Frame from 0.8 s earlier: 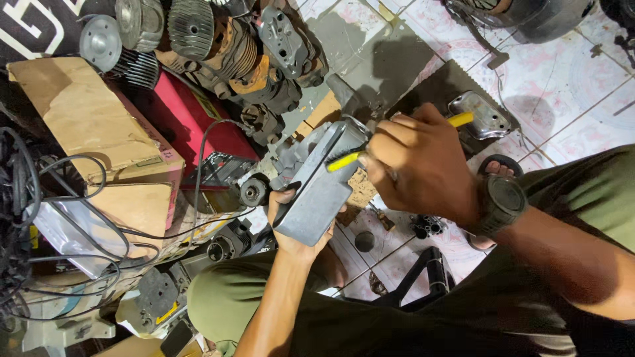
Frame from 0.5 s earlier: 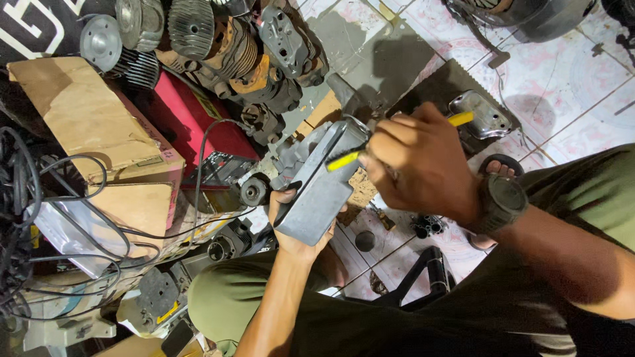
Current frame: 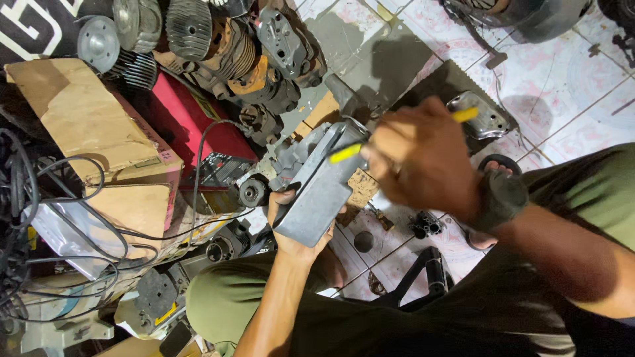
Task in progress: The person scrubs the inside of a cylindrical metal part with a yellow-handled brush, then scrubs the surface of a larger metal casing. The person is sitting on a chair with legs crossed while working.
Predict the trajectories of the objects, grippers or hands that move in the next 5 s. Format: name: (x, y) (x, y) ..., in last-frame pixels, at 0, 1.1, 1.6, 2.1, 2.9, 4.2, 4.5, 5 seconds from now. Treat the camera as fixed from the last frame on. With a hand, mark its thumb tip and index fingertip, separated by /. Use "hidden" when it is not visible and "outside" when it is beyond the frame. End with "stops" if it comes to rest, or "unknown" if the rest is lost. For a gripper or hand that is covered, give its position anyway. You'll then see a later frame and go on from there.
yellow-handled wire brush: (403, 135) (412, 124) (404, 134) (405, 135) (415, 122) (409, 125) (428, 101) (405, 127)
left hand: (292, 188)/(328, 170) (292, 190)/(327, 179) (293, 190)/(330, 172) (293, 191)/(329, 177) (292, 191)/(327, 177) (292, 189)/(327, 181) (290, 189)/(320, 162) (285, 176)/(325, 169)
right hand: (366, 146)/(383, 157) (380, 132)/(390, 148) (370, 148)/(381, 157) (370, 147)/(383, 159) (386, 135)/(382, 140) (376, 139)/(389, 151) (398, 106)/(413, 107) (371, 140)/(369, 132)

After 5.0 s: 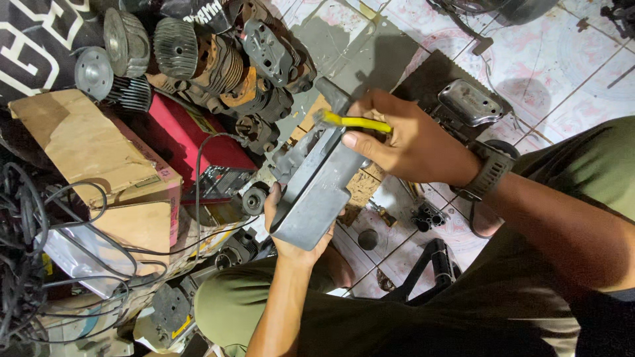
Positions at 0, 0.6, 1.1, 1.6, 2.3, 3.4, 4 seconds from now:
grey metal casing: (316, 183) (319, 177) (317, 175) (316, 174) (312, 173) stops
yellow-handled wire brush: (381, 126) (398, 128) (393, 119) (395, 115) (393, 122) stops
left hand: (275, 184)/(315, 173) (241, 190)/(298, 169) (299, 196)/(294, 172) (298, 196)/(296, 175) (299, 196)/(288, 175) (297, 198)/(287, 175) (297, 198)/(281, 175)
right hand: (350, 142)/(348, 134) (374, 141)/(364, 138) (368, 142)/(353, 111) (365, 129)/(386, 122) (360, 136)/(378, 140) (356, 140)/(374, 144) (359, 135)/(374, 140)

